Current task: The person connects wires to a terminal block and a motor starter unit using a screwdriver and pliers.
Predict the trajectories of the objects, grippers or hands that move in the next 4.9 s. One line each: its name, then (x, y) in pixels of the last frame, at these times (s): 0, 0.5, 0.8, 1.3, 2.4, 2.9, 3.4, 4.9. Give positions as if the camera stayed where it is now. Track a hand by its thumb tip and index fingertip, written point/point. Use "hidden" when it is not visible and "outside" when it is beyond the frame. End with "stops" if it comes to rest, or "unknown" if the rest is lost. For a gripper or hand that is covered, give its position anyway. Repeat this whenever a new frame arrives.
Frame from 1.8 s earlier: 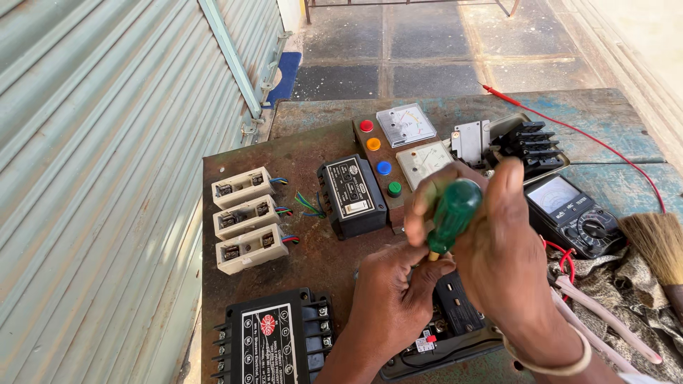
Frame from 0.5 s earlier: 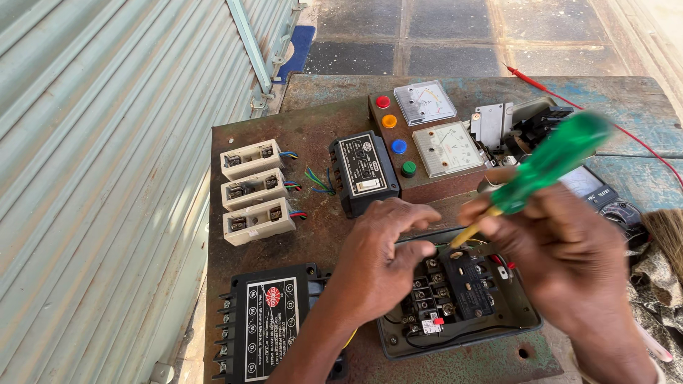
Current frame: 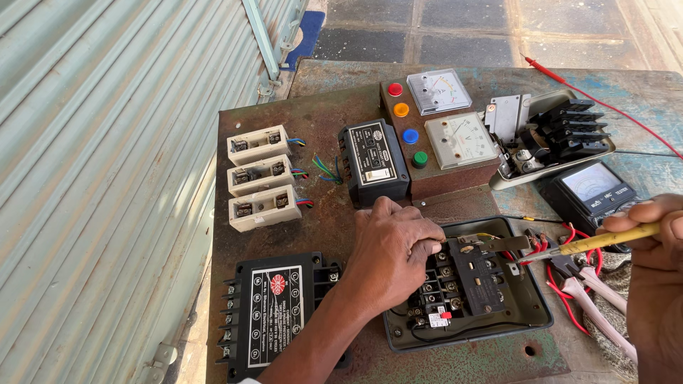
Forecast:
green-handled screwdriver with yellow shaft: (632, 234) (625, 250) (617, 248) (617, 253) (620, 265) (620, 268) (622, 273) (443, 150)
left hand: (435, 250)/(442, 243) (431, 255)/(435, 255) (427, 262)/(429, 259) (430, 267)/(427, 266) (420, 261)/(430, 260) (418, 260)/(424, 262) (419, 260)/(427, 263) (420, 260)/(431, 258)
right hand: (674, 233)/(648, 247) (667, 251)/(646, 261) (653, 245)/(653, 224) (652, 248)/(638, 250) (653, 263)/(628, 275) (647, 259)/(628, 274) (658, 248)/(635, 252) (432, 172)/(427, 152)

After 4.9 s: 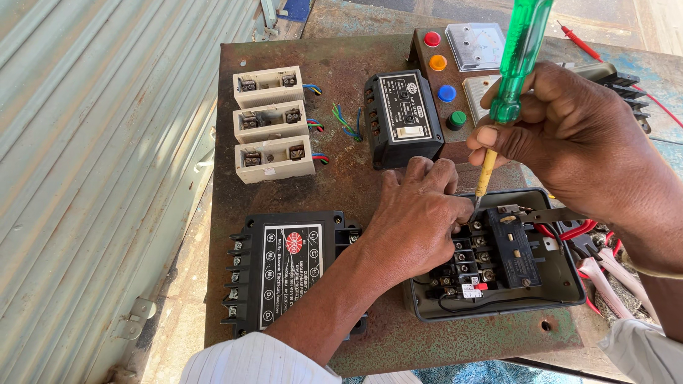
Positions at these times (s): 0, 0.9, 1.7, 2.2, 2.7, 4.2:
green-handled screwdriver with yellow shaft: (504, 111) (456, 129) (455, 120) (500, 121) (463, 113) (501, 106)
right hand: (487, 135)/(484, 112) (447, 157)/(445, 147) (450, 147)/(425, 120) (488, 151)/(462, 118) (454, 135)/(446, 120) (488, 124)/(473, 113)

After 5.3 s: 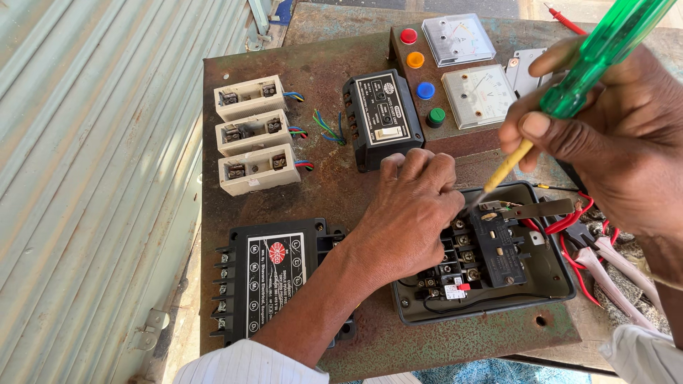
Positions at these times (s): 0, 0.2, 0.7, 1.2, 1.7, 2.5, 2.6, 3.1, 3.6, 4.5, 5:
green-handled screwdriver with yellow shaft: (559, 105) (553, 111) (518, 116) (475, 91) (485, 96) (476, 93) (482, 92) (485, 93) (470, 92) (451, 94) (465, 90)
right hand: (533, 119)/(538, 75) (530, 127)/(534, 73) (496, 138)/(495, 89) (454, 105)/(451, 79) (462, 112)/(459, 81) (453, 109)/(454, 74) (458, 108)/(457, 71) (475, 112)/(460, 79) (460, 114)/(445, 83) (455, 114)/(449, 97) (464, 108)/(453, 86)

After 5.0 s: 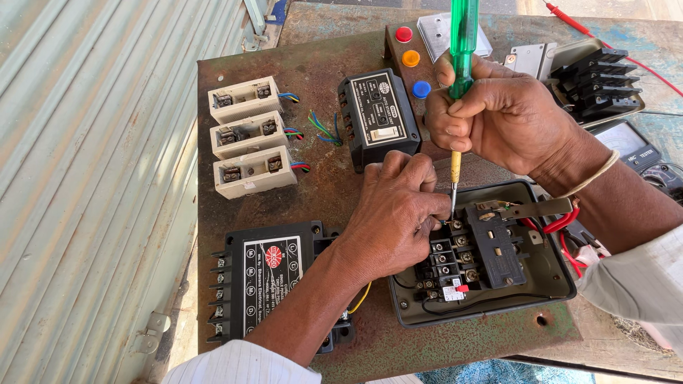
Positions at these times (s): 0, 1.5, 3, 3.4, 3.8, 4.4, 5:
green-handled screwdriver with yellow shaft: (460, 87) (510, 74) (583, 128) (575, 132) (564, 136) (571, 135) (558, 154)
right hand: (460, 106)/(448, 84) (509, 92)/(507, 76) (547, 140)/outside (536, 154)/outside (529, 161)/outside (527, 152)/(634, 32) (543, 162)/(623, 38)

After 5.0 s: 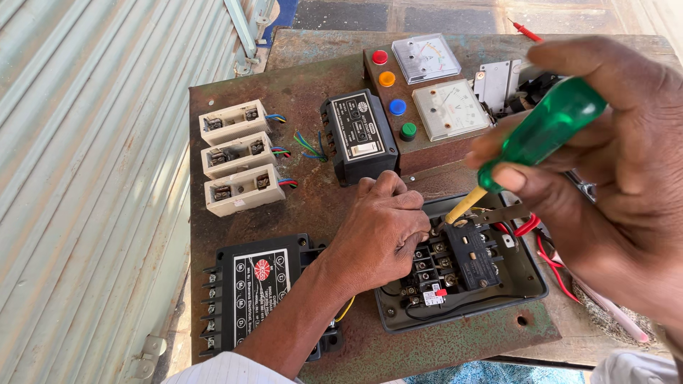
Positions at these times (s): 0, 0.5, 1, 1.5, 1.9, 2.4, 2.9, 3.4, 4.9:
green-handled screwdriver with yellow shaft: (504, 166) (520, 167) (511, 182) (526, 174) (525, 178) (511, 188) (510, 177) (510, 175) (498, 155)
left hand: (415, 238)/(422, 239) (413, 240)/(424, 241) (412, 239)/(421, 240) (411, 238)/(420, 242) (410, 237)/(422, 236) (411, 240)/(422, 239) (426, 239)/(437, 225) (514, 206)/(498, 178) (472, 213)/(481, 205)
right hand: (493, 173)/(544, 68) (493, 173)/(549, 97) (511, 182)/(556, 81) (504, 177)/(575, 98) (515, 185)/(568, 99) (519, 187)/(562, 108) (488, 183)/(529, 102) (500, 183)/(510, 117) (562, 49)/(491, 146)

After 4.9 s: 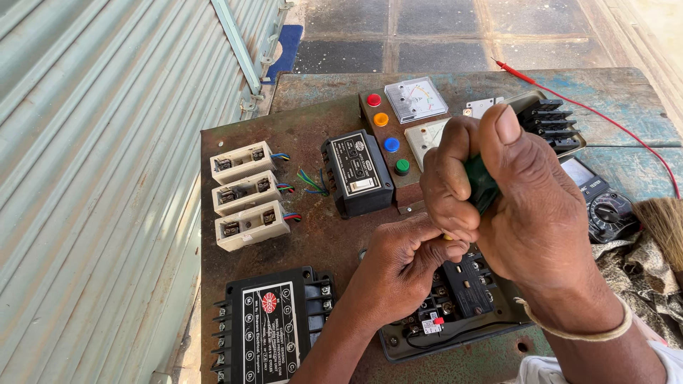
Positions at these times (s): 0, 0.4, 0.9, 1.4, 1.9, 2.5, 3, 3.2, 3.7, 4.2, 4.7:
green-handled screwdriver with yellow shaft: (476, 194) (487, 196) (465, 208) (446, 219) (445, 224) (456, 215) (481, 190) (493, 194) (469, 194) (443, 235) (650, 259)
left hand: (460, 244)/(469, 235) (463, 244)/(466, 243) (457, 254)/(466, 249) (442, 246)/(448, 247) (445, 244)/(444, 247) (446, 239)/(452, 229) (460, 240)/(464, 237) (452, 245)/(464, 234) (464, 242)/(464, 225) (450, 252)/(462, 232) (422, 285)/(418, 269)
right hand: (514, 115)/(465, 193) (468, 139)/(481, 211) (478, 178)/(475, 238) (440, 184)/(468, 225) (425, 146)/(445, 195) (452, 129)/(452, 186) (516, 109)/(490, 196) (510, 105)/(497, 185) (492, 121)/(464, 192) (463, 130)/(470, 204) (576, 155)/(562, 164)

